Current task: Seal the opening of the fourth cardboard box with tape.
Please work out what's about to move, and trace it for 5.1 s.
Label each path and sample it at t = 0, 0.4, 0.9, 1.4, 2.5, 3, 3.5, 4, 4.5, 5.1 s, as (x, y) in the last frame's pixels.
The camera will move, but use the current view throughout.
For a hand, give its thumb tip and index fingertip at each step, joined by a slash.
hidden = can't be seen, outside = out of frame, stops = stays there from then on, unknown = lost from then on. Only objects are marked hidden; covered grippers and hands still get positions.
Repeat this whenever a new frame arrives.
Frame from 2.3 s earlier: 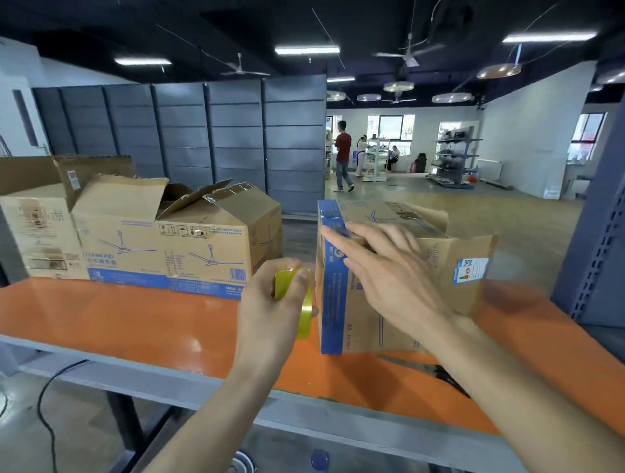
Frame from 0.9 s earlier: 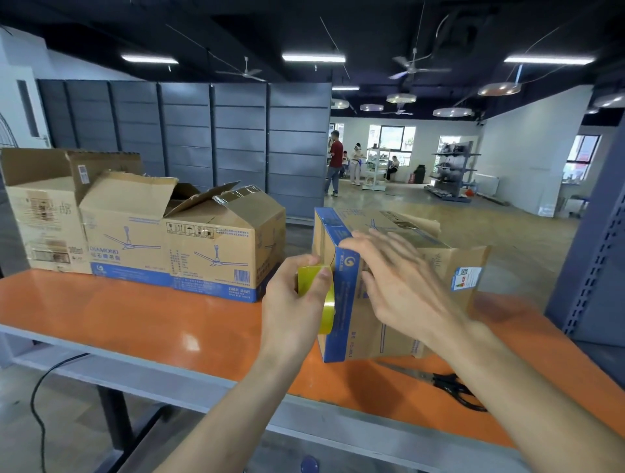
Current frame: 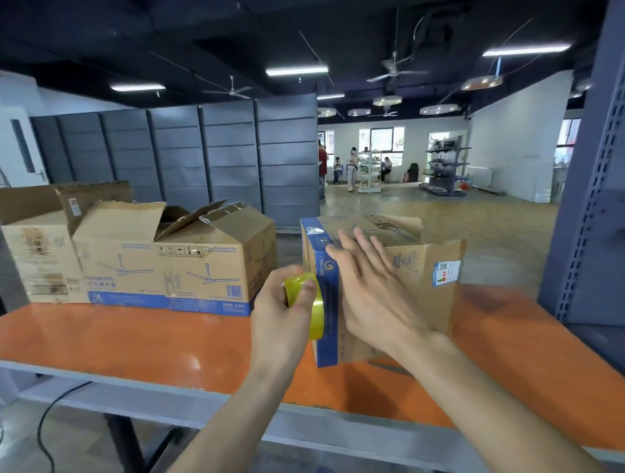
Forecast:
small Diamond cardboard box with blue sticker: (379, 289) (378, 289) (378, 288) (376, 288) (374, 288) (374, 290) (383, 253) (395, 284) (389, 283) (366, 282)
yellow tape roll: (305, 305) (294, 327) (265, 341) (260, 345) (263, 351) stops
left hand: (309, 277)/(308, 270) (302, 311)/(302, 300) (298, 350)/(311, 329) (298, 357)/(306, 321) (329, 267)/(337, 241) (341, 267)/(336, 244) (315, 263)/(304, 253) (346, 321)/(325, 298) (340, 248)/(333, 239) (308, 248)/(315, 251)
right hand: (351, 286)/(334, 250) (365, 331)/(343, 284) (379, 377)/(352, 345) (376, 376)/(357, 349) (401, 298)/(402, 243) (422, 314)/(421, 253) (418, 289)/(466, 252) (437, 311)/(480, 268) (447, 265)/(462, 236) (406, 294)/(435, 254)

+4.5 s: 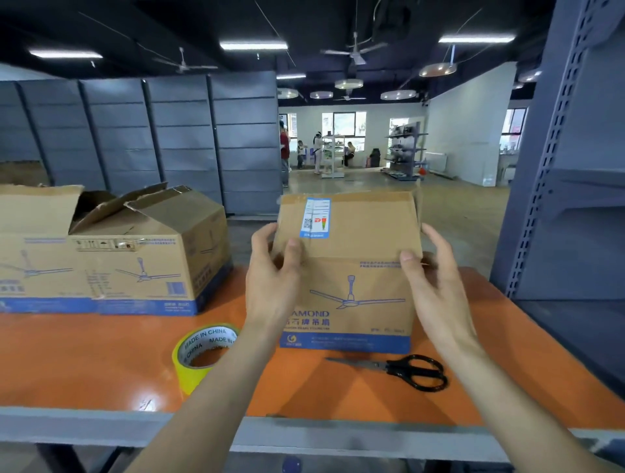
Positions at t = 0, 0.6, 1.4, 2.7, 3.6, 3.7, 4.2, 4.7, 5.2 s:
small Diamond cardboard box with blue sticker: (347, 273) (322, 272) (323, 268) (318, 269) (316, 272) (316, 271) (317, 273) (321, 286) (317, 283)
left hand: (293, 235)/(285, 225) (257, 236)/(265, 240) (252, 235)/(268, 241) (247, 168)/(290, 195) (247, 158)/(293, 186) (244, 161)/(290, 186) (248, 168)/(285, 189) (277, 223)/(281, 222) (297, 242)/(287, 224)
right hand: (407, 250)/(423, 218) (365, 284)/(395, 239) (367, 252)/(377, 223) (380, 246)/(368, 247) (373, 227)/(354, 236) (374, 225)/(354, 230) (364, 232)/(373, 188) (369, 244)/(363, 236) (361, 238)/(359, 223)

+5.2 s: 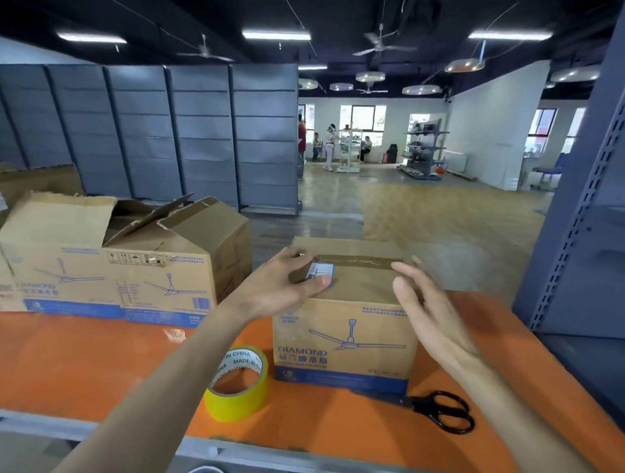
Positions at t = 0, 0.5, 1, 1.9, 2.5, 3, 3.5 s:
small Diamond cardboard box with blue sticker: (344, 317) (300, 291) (283, 279) (275, 277) stops
yellow tape roll: (236, 383) (236, 383) (236, 383) (236, 383) (286, 381) (420, 381) (485, 350)
black-handled scissors: (418, 404) (418, 404) (418, 404) (418, 404) (407, 399) (470, 379) (523, 362)
left hand: (327, 276)/(314, 251) (270, 237)/(255, 264) (254, 283)/(253, 244) (242, 347)/(233, 314) (304, 413)/(293, 358) (440, 414)/(420, 350) (505, 378)/(467, 319)
right hand: (394, 281)/(390, 259) (322, 289)/(336, 250) (299, 276)/(333, 231) (319, 337)/(336, 297) (406, 401)/(399, 373) unknown

